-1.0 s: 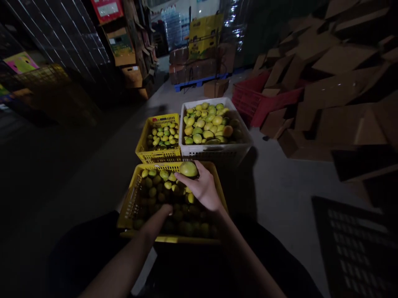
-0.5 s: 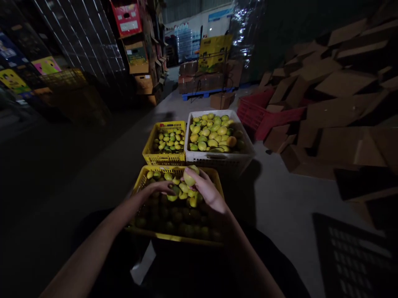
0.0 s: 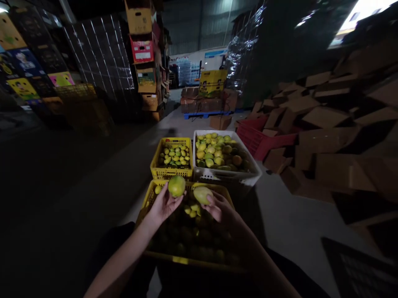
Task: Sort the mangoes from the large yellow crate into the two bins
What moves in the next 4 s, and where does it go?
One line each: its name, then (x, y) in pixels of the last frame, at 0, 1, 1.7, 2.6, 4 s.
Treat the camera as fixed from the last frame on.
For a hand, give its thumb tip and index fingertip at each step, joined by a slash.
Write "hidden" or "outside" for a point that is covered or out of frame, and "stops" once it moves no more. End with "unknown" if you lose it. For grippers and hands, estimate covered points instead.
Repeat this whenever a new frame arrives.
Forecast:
pale yellow-green mango: (203, 195) (201, 193) (202, 209) hidden (170, 183)
large green mango: (177, 186) (176, 189) (168, 198) (177, 208) (193, 186)
left hand: (169, 182)/(179, 187) (184, 200)/(173, 181) (166, 186)/(173, 185) unknown
right hand: (205, 198)/(199, 194) (198, 201)/(209, 189) (203, 193)/(195, 199) (172, 215)/(173, 196) (201, 187)/(194, 184)

